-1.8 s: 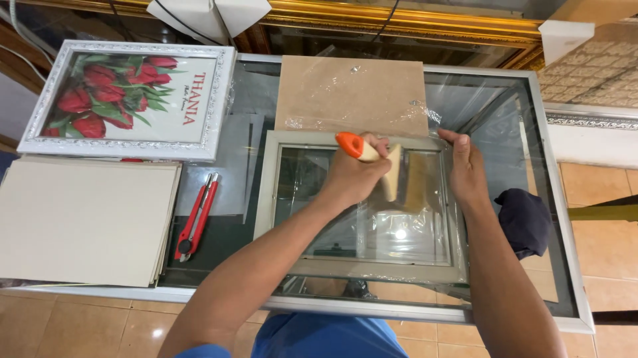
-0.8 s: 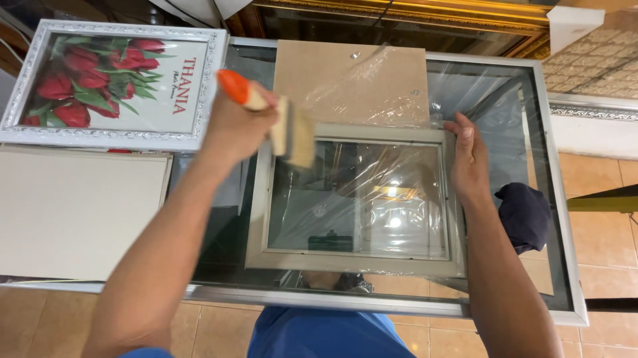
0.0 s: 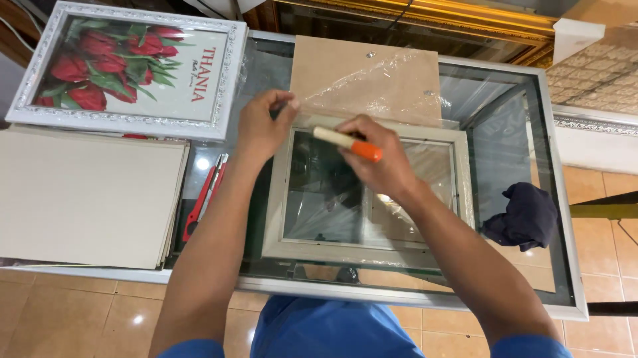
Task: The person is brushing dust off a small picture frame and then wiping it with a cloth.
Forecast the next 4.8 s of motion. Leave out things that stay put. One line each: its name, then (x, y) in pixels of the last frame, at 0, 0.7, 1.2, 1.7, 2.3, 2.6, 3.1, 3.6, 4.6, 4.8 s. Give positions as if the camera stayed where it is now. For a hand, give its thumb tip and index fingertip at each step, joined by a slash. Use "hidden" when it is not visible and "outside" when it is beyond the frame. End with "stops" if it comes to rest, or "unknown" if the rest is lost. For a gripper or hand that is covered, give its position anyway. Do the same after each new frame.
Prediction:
paintbrush with orange-tipped handle: (334, 141) (382, 252) (465, 260) (500, 117) (496, 107) stops
dark navy cloth: (522, 217) (522, 217) (522, 217) (522, 217) (515, 205) (482, 181) (311, 156) (333, 154) (308, 151) (306, 160)
left hand: (295, 106)/(294, 105) (299, 122)/(296, 118) (297, 126)/(291, 120) (297, 127)/(291, 122) (298, 128)/(292, 123) (298, 127)/(293, 120) (300, 121)/(296, 120) (303, 123)/(297, 121) (297, 123)/(294, 119) (299, 118)/(293, 117)
right hand: (338, 159)/(337, 143) (391, 250)/(369, 241) (470, 266)/(451, 238) (504, 111)/(513, 108) (495, 209)/(519, 184) (475, 181)/(489, 158) (315, 169)/(308, 135) (317, 174)/(326, 138) (311, 159)/(304, 137) (307, 173)/(302, 155)

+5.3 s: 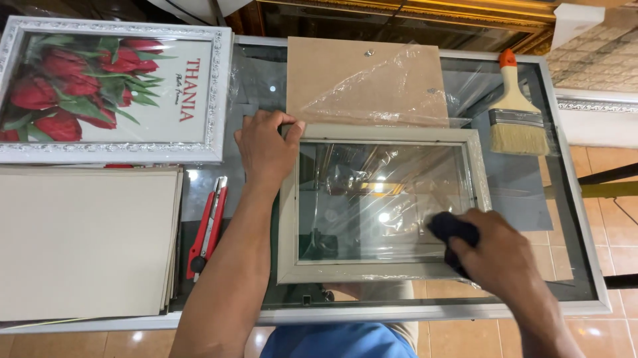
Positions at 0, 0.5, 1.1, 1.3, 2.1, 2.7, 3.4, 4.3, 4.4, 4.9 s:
dark navy cloth: (454, 236) (326, 192) (311, 158) (439, 160) (313, 231) (333, 188) (316, 163) (395, 159) (451, 158) (473, 246)
right hand: (452, 245)/(453, 226) (339, 204)/(343, 187) (327, 168)/(326, 152) (438, 162)/(435, 148) (332, 238)/(313, 234) (344, 194)/(346, 180) (326, 165)/(318, 150) (397, 159)/(393, 144) (448, 157)/(445, 143) (479, 257)/(455, 250)

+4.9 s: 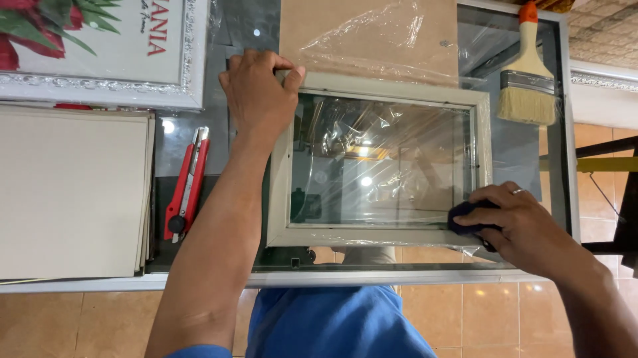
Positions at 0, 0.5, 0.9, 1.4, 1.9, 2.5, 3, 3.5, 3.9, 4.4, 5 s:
dark navy cloth: (471, 219) (360, 178) (350, 145) (453, 134) (437, 118) (304, 119) (304, 108) (466, 149) (404, 209) (458, 167) (433, 137)
right hand: (480, 230)/(456, 222) (374, 189)/(360, 169) (341, 166)/(351, 127) (425, 147)/(437, 118) (419, 136)/(428, 104) (317, 137)/(301, 116) (314, 121)/(313, 108) (477, 158)/(463, 140) (414, 228)/(399, 221) (448, 175)/(454, 151) (425, 149)/(438, 126)

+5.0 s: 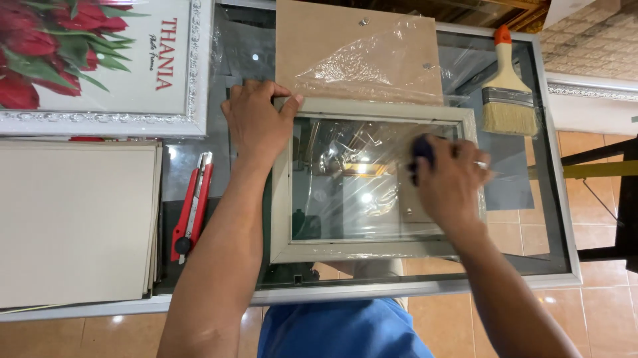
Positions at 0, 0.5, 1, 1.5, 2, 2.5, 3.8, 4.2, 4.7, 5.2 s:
dark navy cloth: (423, 153) (303, 134) (309, 138) (367, 147) (448, 159) (377, 140) (304, 153) (472, 226) (360, 198) (313, 175)
right hand: (416, 164)/(427, 143) (311, 152)/(298, 132) (314, 152)/(314, 130) (361, 157)/(372, 131) (434, 169)/(448, 142) (376, 156)/(384, 124) (314, 174)/(298, 148) (489, 246)/(451, 230) (386, 209)/(356, 208) (339, 182)/(317, 180)

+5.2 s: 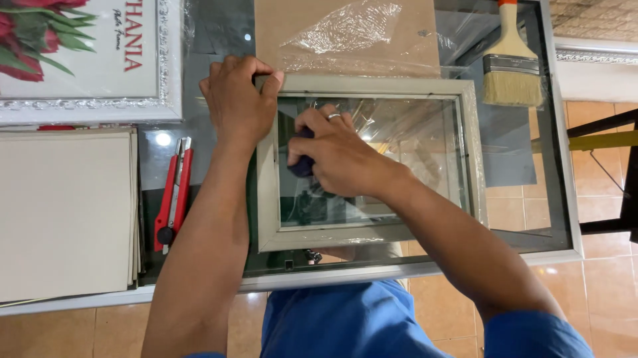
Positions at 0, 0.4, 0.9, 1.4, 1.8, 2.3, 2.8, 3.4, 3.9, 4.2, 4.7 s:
dark navy cloth: (302, 159) (432, 139) (299, 191) (357, 122) (453, 191) (293, 177) (323, 135) (335, 115) (446, 116) (291, 101) (343, 177)
left hand: (279, 76)/(270, 80) (277, 77)/(270, 80) (272, 74)/(267, 80) (281, 76)/(270, 78) (279, 75)/(269, 78) (280, 77)/(269, 79) (282, 77)/(272, 79) (283, 75)/(272, 79) (284, 75)/(274, 78) (269, 68)/(265, 75) (265, 55)/(257, 47)
right hand: (330, 165)/(307, 164) (428, 148)/(422, 122) (311, 206)/(291, 182) (371, 117)/(362, 102) (467, 198)/(445, 182) (304, 193)/(291, 170) (319, 154)/(319, 118) (334, 136)/(334, 101) (427, 133)/(442, 101) (296, 131)/(284, 98) (360, 180)/(338, 149)

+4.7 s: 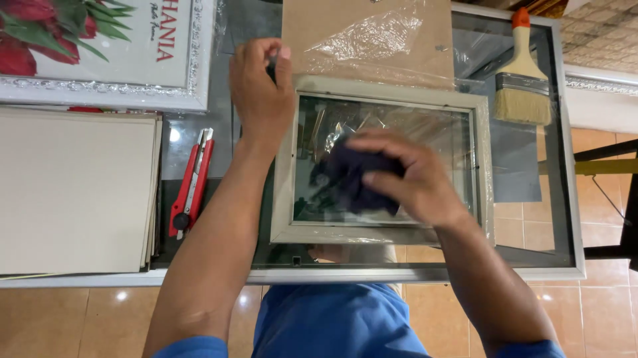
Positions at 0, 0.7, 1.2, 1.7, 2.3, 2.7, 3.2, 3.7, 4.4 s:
dark navy cloth: (359, 177) (386, 151) (392, 157) (386, 160) (391, 152) (344, 116) (403, 121) (467, 134) (331, 186)
left hand: (293, 55)/(287, 47) (389, 132)/(394, 111) (394, 150)/(392, 134) (382, 141)/(388, 131) (405, 171)/(393, 124) (348, 133)/(336, 98) (401, 141)/(386, 117) (457, 151)/(453, 132) (312, 205)/(326, 180)
right hand: (374, 181)/(357, 149) (402, 154)/(390, 141) (409, 152)/(403, 142) (399, 164)/(404, 121) (404, 155)/(408, 130) (474, 128)/(485, 100) (487, 125)/(482, 121) (469, 128)/(480, 109) (473, 131)/(482, 103)

